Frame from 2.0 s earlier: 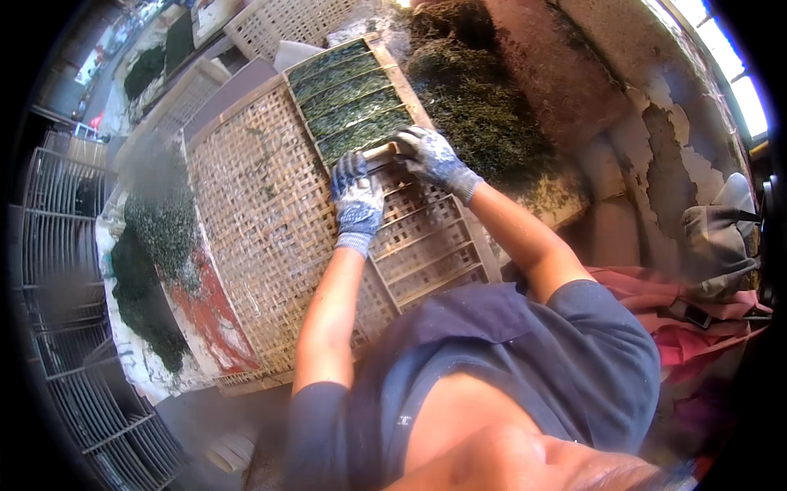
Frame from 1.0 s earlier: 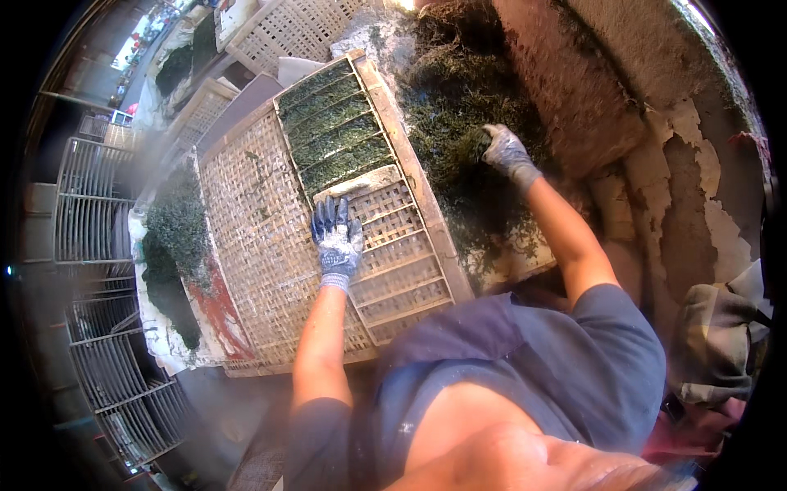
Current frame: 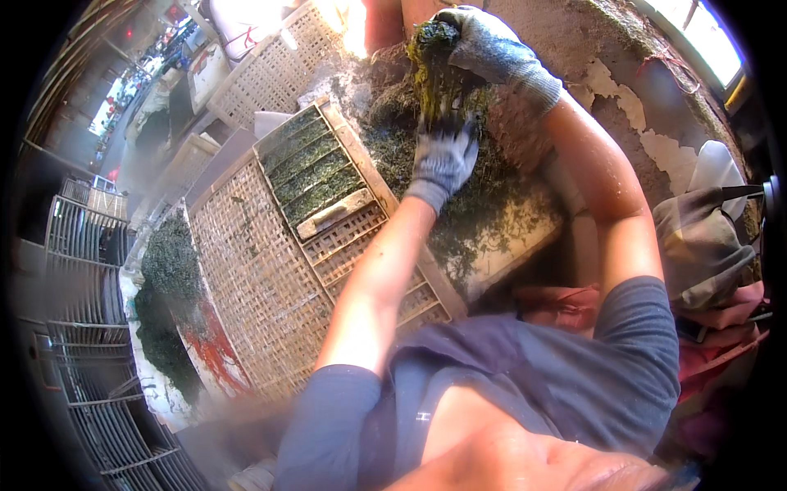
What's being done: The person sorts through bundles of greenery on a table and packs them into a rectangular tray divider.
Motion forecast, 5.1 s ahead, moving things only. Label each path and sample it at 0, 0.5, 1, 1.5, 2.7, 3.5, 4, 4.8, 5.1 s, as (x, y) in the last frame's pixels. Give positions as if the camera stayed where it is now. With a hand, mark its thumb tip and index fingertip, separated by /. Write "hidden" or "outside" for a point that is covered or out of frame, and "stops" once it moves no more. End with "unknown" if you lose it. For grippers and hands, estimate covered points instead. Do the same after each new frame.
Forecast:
bunch of olive-green sprigs: (438, 68) (432, 101) (452, 173) (454, 138) (336, 233) (349, 227) (328, 241) (342, 240) (337, 238)
handful of dark green sprigs: hidden hidden hidden hidden hidden hidden hidden (185, 309) (169, 315)
left hand: (474, 157)/(473, 124) (451, 123)/(454, 115) (439, 147)/(451, 147) (444, 100)/(462, 110) (297, 255)/(284, 239) (310, 257)/(304, 254) (280, 288)/(268, 272) (190, 302)/(187, 304) (168, 312)/(163, 314)
right hand: (449, 52)/(436, 34) (440, 97)/(412, 66) (462, 221)/(459, 196) (444, 183)/(436, 158) (374, 211)/(376, 195) (416, 203)/(412, 198) (360, 223)/(361, 210) (372, 227)/(373, 217) (367, 225)/(368, 215)

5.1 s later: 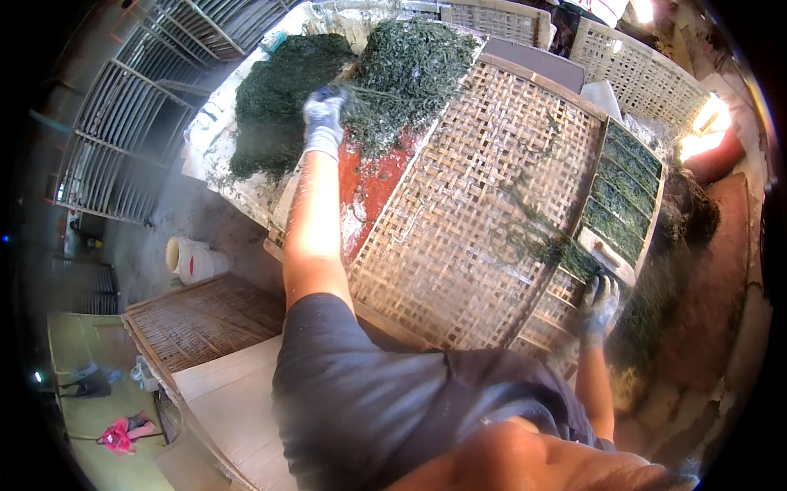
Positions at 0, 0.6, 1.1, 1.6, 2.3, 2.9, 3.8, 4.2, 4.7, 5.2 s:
bunch of olive-green sprigs: (566, 252) (604, 282) (580, 263) (578, 260) (576, 262) (576, 265) (583, 262) (570, 259) (567, 258) (574, 262)
handful of dark green sprigs: (341, 96) (574, 247) (599, 262) (591, 266) (592, 271) (593, 272) hidden hidden hidden hidden
left hand: (343, 92)/(336, 87) (578, 255)/(581, 237) (589, 289)/(607, 270) (569, 286)/(589, 270) (571, 292)/(590, 270) (577, 291)/(595, 268) (596, 304)/(595, 292) (596, 305)/(598, 293) (595, 304)/(597, 292) (521, 252)/(529, 227)
right hand: (597, 281)/(602, 274) (574, 274)/(587, 255) (623, 297)/(628, 289) (606, 287)/(613, 282) (605, 291)/(612, 284) (591, 304)/(602, 283) (551, 272)/(548, 252) (629, 324)/(632, 314) (631, 298)/(630, 285) (603, 297)/(599, 282)

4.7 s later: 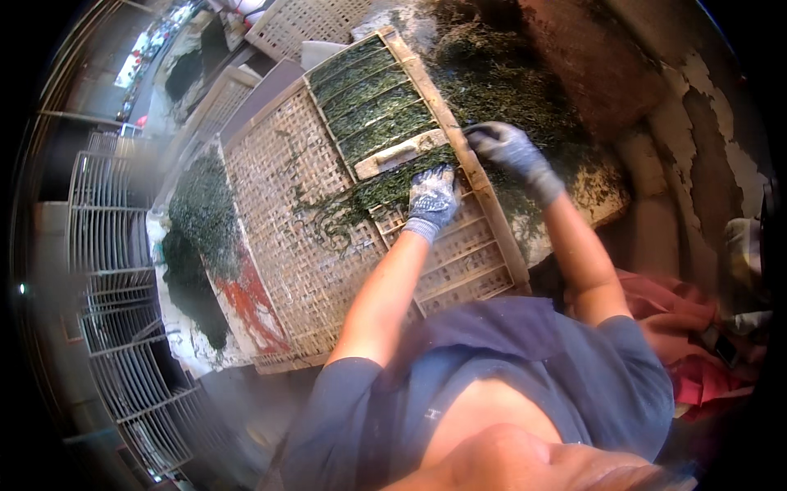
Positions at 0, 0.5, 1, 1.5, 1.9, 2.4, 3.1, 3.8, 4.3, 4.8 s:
wooden press block with handle: (400, 153) (400, 153) (400, 153) (400, 153) (400, 153) (400, 153) (400, 153) (414, 163) (420, 173) (427, 160)
bunch of olive-green sprigs: (391, 185) (387, 187) (375, 189) (366, 199) (397, 173) (399, 175) (397, 178) (405, 160) stops
left hand: (458, 183)/(450, 173) (345, 230)/(328, 211) (357, 219)/(348, 204) (422, 195)/(417, 180) (418, 198)/(414, 191) (429, 206)/(422, 183) (410, 208)/(404, 185) (434, 190)/(404, 159) (425, 194)/(396, 167) (425, 185)/(400, 154)
right hand: (475, 141)/(470, 132) (440, 177)/(430, 170) (412, 209)/(405, 205) (380, 210)/(374, 193) (421, 175)/(398, 161) (424, 164)/(413, 151) (402, 177)/(397, 164) (439, 163)/(422, 150) (514, 134)/(506, 90) (518, 111)/(516, 92)

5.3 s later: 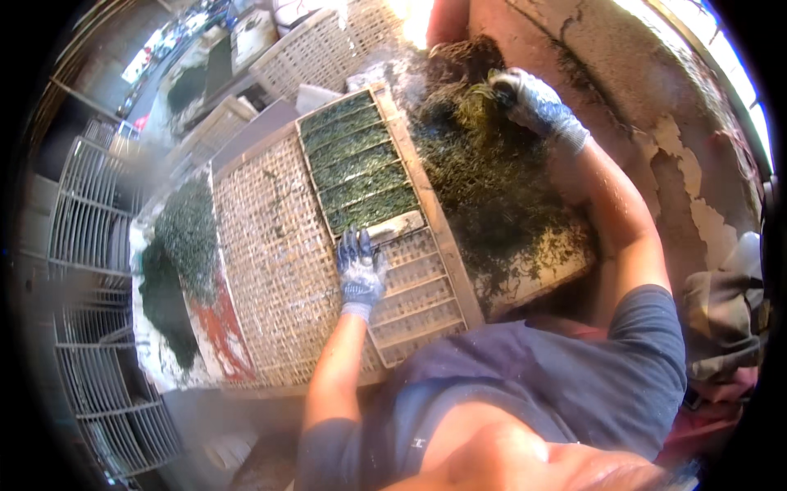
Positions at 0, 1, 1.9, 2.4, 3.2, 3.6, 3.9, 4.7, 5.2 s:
bunch of olive-green sprigs: (489, 104) (503, 116) (487, 105) (489, 179) (513, 193) (386, 255) (369, 262) (355, 267) (374, 266)
left hand: (382, 257)/(363, 228) (508, 85)/(513, 92) (491, 159)/(495, 130) (482, 144)/(488, 153) (523, 203)/(531, 217) (342, 269)/(344, 265) (395, 285)/(381, 255) (261, 315)/(252, 312) (215, 244)/(189, 252)
right hand: (508, 109)/(494, 82) (486, 229)/(499, 189) (503, 97)/(493, 72) (494, 226)/(489, 200) (530, 205)/(510, 172) (420, 238)/(417, 220) (419, 228)/(422, 216) (385, 267)/(383, 255) (401, 256)/(403, 249)

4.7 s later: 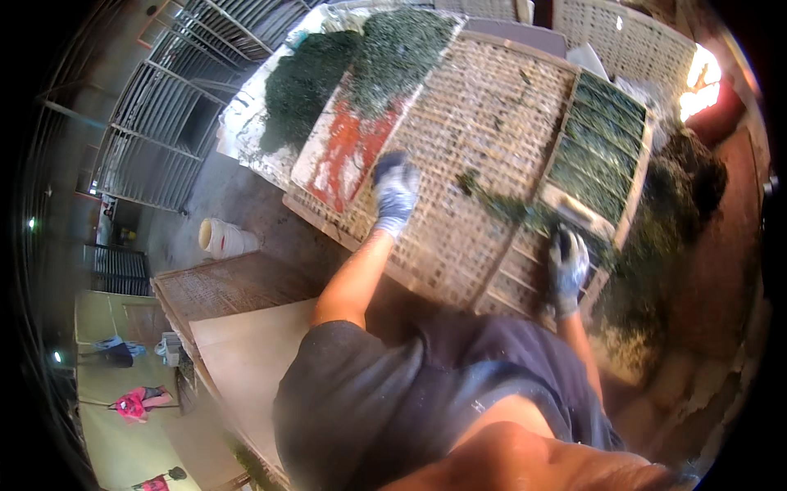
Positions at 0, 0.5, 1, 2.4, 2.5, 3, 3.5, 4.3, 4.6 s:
bunch of olive-green sprigs: (535, 216) (542, 228) (539, 226) (532, 217) (563, 231) (552, 225) stops
handful of dark green sprigs: hidden (388, 73) (379, 77) (456, 119) (548, 209) (573, 225) (563, 225) (575, 235) (574, 238)
left hand: (415, 170)/(407, 161) (413, 80)/(378, 65) (385, 77)/(380, 74) (449, 123)/(460, 117) (543, 202)/(546, 187) (565, 256)/(574, 239) (524, 191)/(531, 188) (553, 244)/(568, 228) (547, 250)/(570, 231)
right hand: (557, 240)/(563, 230) (573, 245)/(577, 242) (573, 245)/(577, 241) (537, 225)/(550, 211) (546, 220)/(561, 210) (600, 260)/(608, 246) (576, 242)/(580, 230) (586, 249)/(593, 243) (581, 255)/(591, 241)

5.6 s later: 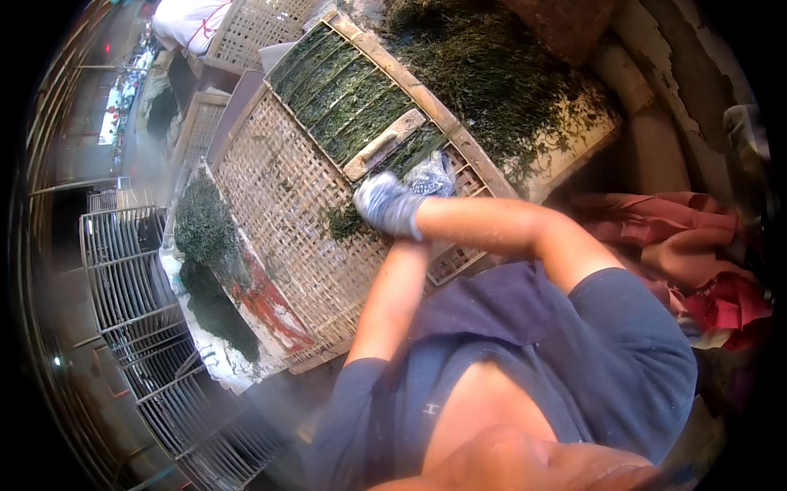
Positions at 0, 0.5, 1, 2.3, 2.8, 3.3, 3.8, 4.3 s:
bunch of olive-green sprigs: (396, 169) (389, 180) (379, 189) (358, 208) (379, 185) (392, 168) stops
left hand: (445, 153)/(435, 152) (454, 162)/(442, 148) (445, 164)/(439, 152) (412, 206)/(407, 190) (416, 193)/(411, 179) (419, 193)/(406, 174) (423, 196)/(414, 175) (393, 198)/(386, 175)
right hand: (375, 200)/(376, 193) (462, 122)/(437, 103) (401, 162)/(391, 154) (354, 186)/(349, 180) (383, 186)/(373, 180) (415, 154)/(408, 146) (425, 153)/(410, 141) (426, 169)/(407, 158)

